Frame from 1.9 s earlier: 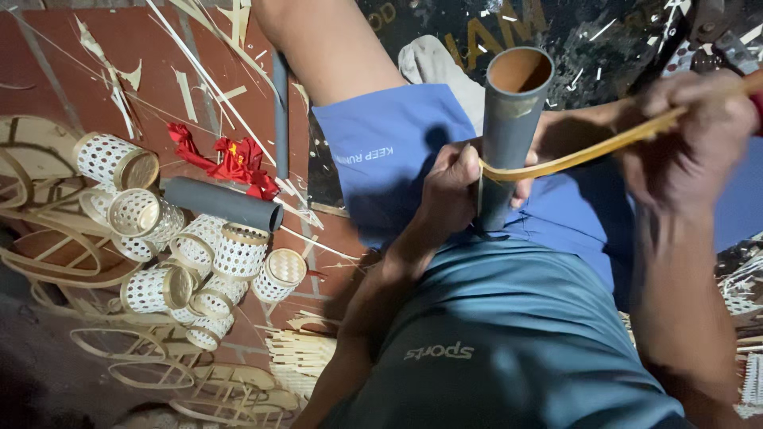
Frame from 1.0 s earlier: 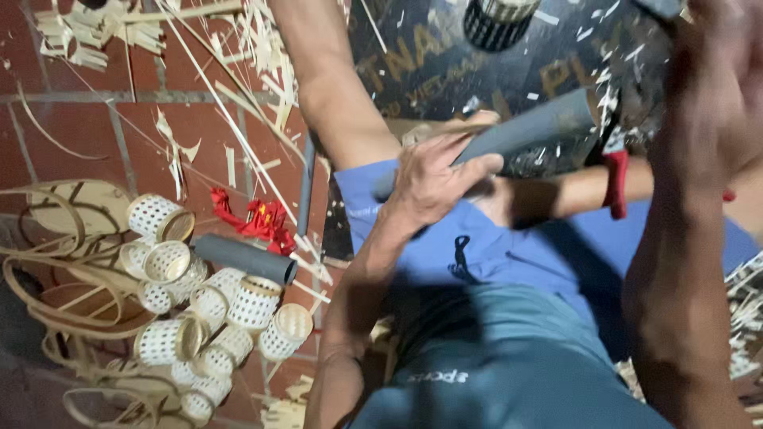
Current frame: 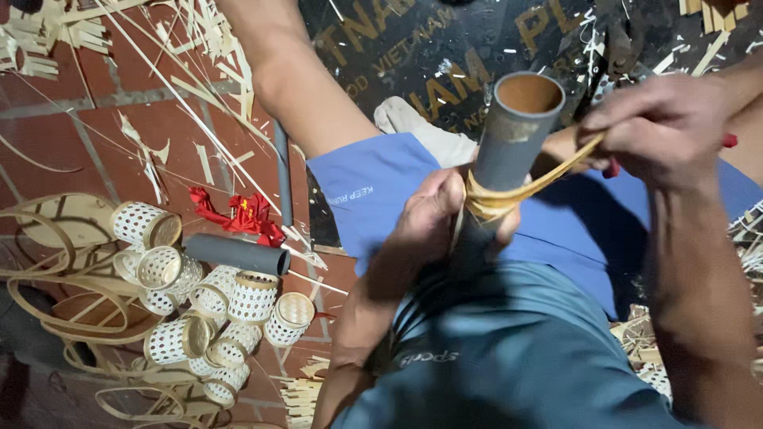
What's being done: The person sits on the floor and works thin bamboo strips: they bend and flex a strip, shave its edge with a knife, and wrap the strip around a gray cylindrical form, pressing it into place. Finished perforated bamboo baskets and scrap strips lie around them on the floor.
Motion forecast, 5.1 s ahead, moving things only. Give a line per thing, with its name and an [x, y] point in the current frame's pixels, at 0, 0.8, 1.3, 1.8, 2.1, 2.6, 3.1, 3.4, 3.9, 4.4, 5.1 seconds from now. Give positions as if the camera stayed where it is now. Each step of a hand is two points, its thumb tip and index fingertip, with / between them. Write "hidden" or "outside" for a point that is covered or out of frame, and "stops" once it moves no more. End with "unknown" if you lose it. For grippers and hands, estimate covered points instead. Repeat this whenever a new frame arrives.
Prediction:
gray plastic pipe form: [503, 167] [496, 134] [474, 110] [544, 156] [520, 183] [370, 109] [289, 108] [406, 99] [309, 102] [315, 79] [355, 104]
thin bamboo strip: [525, 188] [500, 127] [497, 91] [498, 174] [466, 207] [480, 114] [691, 12] [579, 117] [591, 86] [543, 121] [512, 109]
left hand: [446, 185]/[504, 203] [508, 159]/[497, 84] [486, 124]/[485, 62] [488, 188]/[513, 163] [484, 208]/[500, 171] [356, 156]/[389, 111] [334, 132]/[365, 97] [449, 130]/[440, 90] [417, 141]/[408, 118] [426, 157]/[417, 109] [366, 101]/[374, 80]
right hand: [614, 136]/[605, 128] outside [520, 85]/[532, 54] [529, 193]/[501, 111] [505, 239]/[453, 172] [536, 38]/[505, 6] [671, 115]/[653, 97] outside [685, 69]/[684, 50] [583, 64]/[578, 26] [537, 33]/[511, 35]

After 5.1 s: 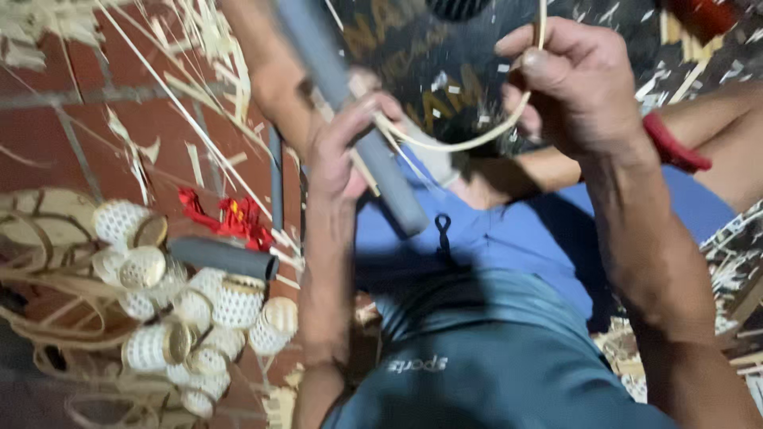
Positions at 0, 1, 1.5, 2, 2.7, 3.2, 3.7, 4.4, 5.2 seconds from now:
gray plastic pipe form: [352, 119] [424, 150] [433, 149] [483, 118] [423, 136] [484, 114] stops
thin bamboo strip: hidden hidden outside [576, 101] [595, 124] [557, 107] [557, 127] [405, 136] [405, 156]
knife with red-brown handle: [703, 14] [703, 14] [703, 14] [703, 14] [703, 14] [703, 14] [651, 84] [575, 186] [524, 223]
left hand: [362, 116]/[370, 96] [405, 117]/[439, 121] [422, 123]/[453, 120] [481, 148]/[484, 125] [440, 143]/[440, 136] [545, 177]/[563, 134] [544, 153]/[563, 117] [474, 179]/[485, 157] [456, 197]/[469, 175]
right hand: [524, 62]/[500, 61] outside outside [596, 91]/[585, 98] [577, 128]/[572, 115] [568, 107]/[544, 117] unknown

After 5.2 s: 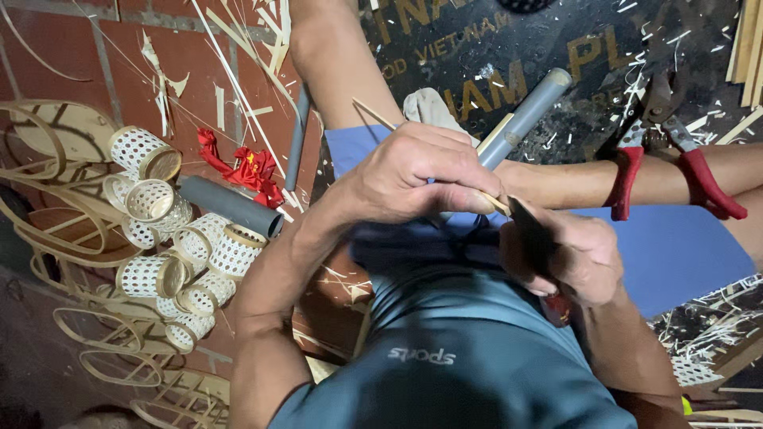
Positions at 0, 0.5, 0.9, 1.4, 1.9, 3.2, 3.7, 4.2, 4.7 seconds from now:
thin bamboo strip: [435, 161] [417, 160] [383, 167] [346, 164] [238, 163] [389, 152] [361, 150] [356, 154] [335, 149]
knife with red-brown handle: [536, 253] [524, 252] [480, 250] [359, 226] [539, 163] [431, 214] [438, 225] [440, 229] [438, 234]
left hand: [476, 213]/[493, 193] [473, 213]/[481, 200] [440, 213]/[447, 204] [374, 162]/[348, 122] [147, 190]/[184, 165] [380, 159]/[395, 143] [411, 172]/[416, 157] [406, 176]/[414, 164] [404, 187]/[408, 178]
right hand: [572, 258]/[509, 216] [560, 249]/[502, 255] [520, 252]/[471, 243] [435, 184]/[389, 198] [586, 78]/[568, 146] [483, 146]/[438, 116] [480, 197]/[451, 226] [479, 201]/[440, 214] [477, 216]/[442, 226]

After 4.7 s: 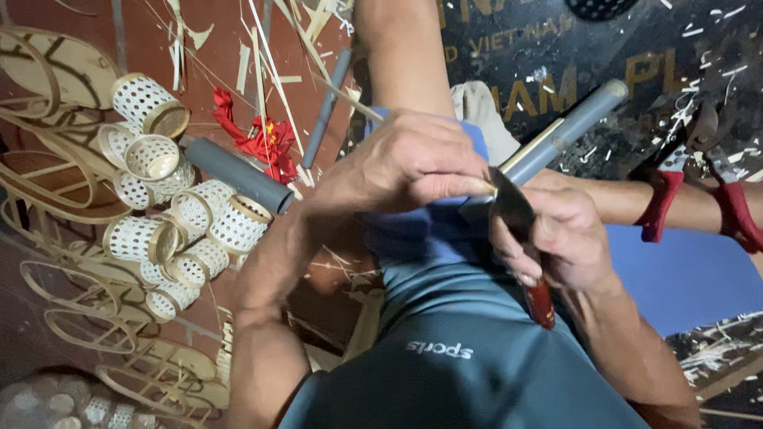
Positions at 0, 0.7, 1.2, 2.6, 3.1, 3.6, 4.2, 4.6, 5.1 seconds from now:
gray plastic pipe form: [551, 145] [551, 145] [551, 145] [551, 145] [555, 167] [598, 150] [574, 162] [567, 176] [571, 164]
thin bamboo strip: [411, 137] [413, 152] [299, 139] [599, 128] [738, 209] [689, 254] [634, 293] [644, 314] [675, 279]
knife with red-brown handle: [522, 241] [471, 231] [550, 136] hidden outside stops
left hand: [480, 187]/[485, 178] [448, 187]/[433, 108] [256, 154]/[254, 119] outside/[572, 4] [570, 152]/[555, 123] [571, 195]/[569, 145] [557, 211]/[554, 167] [536, 193]/[536, 195] [540, 172]/[543, 195]
right hand: [551, 226]/[498, 230] [485, 216]/[439, 185] [608, 61]/[554, 96] [618, 182]/[602, 162] [729, 178]/[712, 166] [696, 249]/[676, 236] [617, 280]/[618, 268] [635, 290]/[635, 277] [686, 262]/[671, 254]

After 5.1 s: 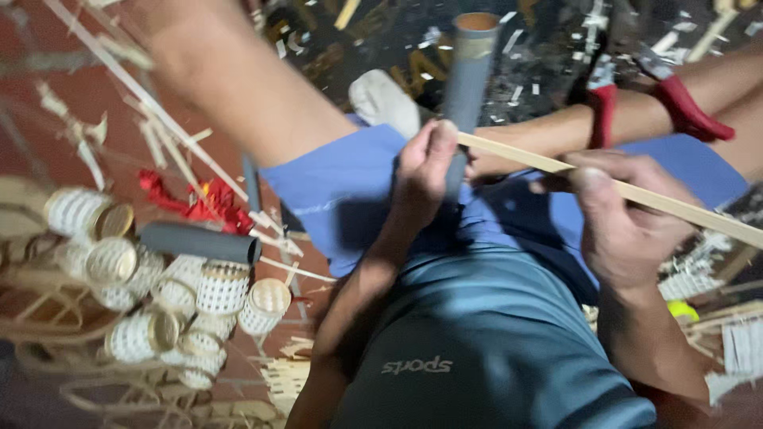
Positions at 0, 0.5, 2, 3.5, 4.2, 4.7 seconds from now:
gray plastic pipe form: [465, 107] [462, 133] [417, 54] [470, 198] [462, 73] [501, 106]
thin bamboo strip: [602, 185] [555, 195] [488, 92] [471, 236] [502, 59] [498, 121]
left hand: [448, 124]/[465, 142] [426, 141]/[457, 165] [447, 64]/outside [495, 209]/[545, 195] [480, 95]/[510, 32] [475, 146]/[488, 82]
right hand: [593, 171]/[582, 166] [581, 201]/[577, 211] [572, 74]/[545, 30] [518, 168]/[516, 160] [509, 88]/[553, 17] [509, 130]/[504, 73]

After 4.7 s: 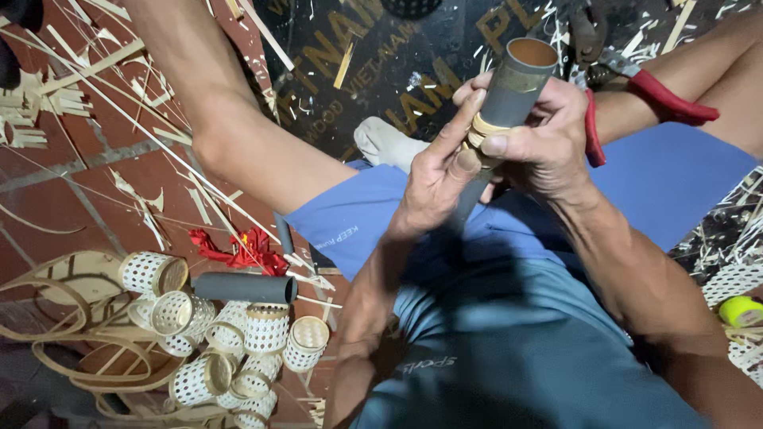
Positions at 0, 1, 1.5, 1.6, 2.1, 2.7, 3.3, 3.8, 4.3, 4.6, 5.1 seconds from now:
gray plastic pipe form: [498, 119] [428, 133] [417, 134] [411, 149] [423, 149] [416, 151] [428, 147] [475, 117] [455, 126] [463, 127] [456, 126]
thin bamboo strip: [489, 131] [559, 99] [533, 24] [514, 51] hidden hidden hidden hidden hidden hidden hidden
thin bamboo strip: hidden hidden hidden hidden hidden hidden outside [590, 94] [594, 104] [571, 141] [575, 149]
left hand: [470, 158]/[475, 99] [403, 146]/[433, 115] [393, 139]/[424, 121] [384, 142]/[426, 121] [395, 121]/[428, 110] [390, 121]/[419, 110] [403, 124]/[432, 108] [484, 142]/[468, 106] [466, 149]/[456, 115] [471, 160]/[461, 121] [485, 158]/[446, 130]
right hand: [498, 137]/[486, 88] [526, 60]/[531, 46] [502, 32]/[504, 1] [546, 27]/outside outside outside outside [586, 87]/[583, 84] [614, 100]/[600, 90] [545, 135]/[541, 128] [537, 146]/[539, 146]

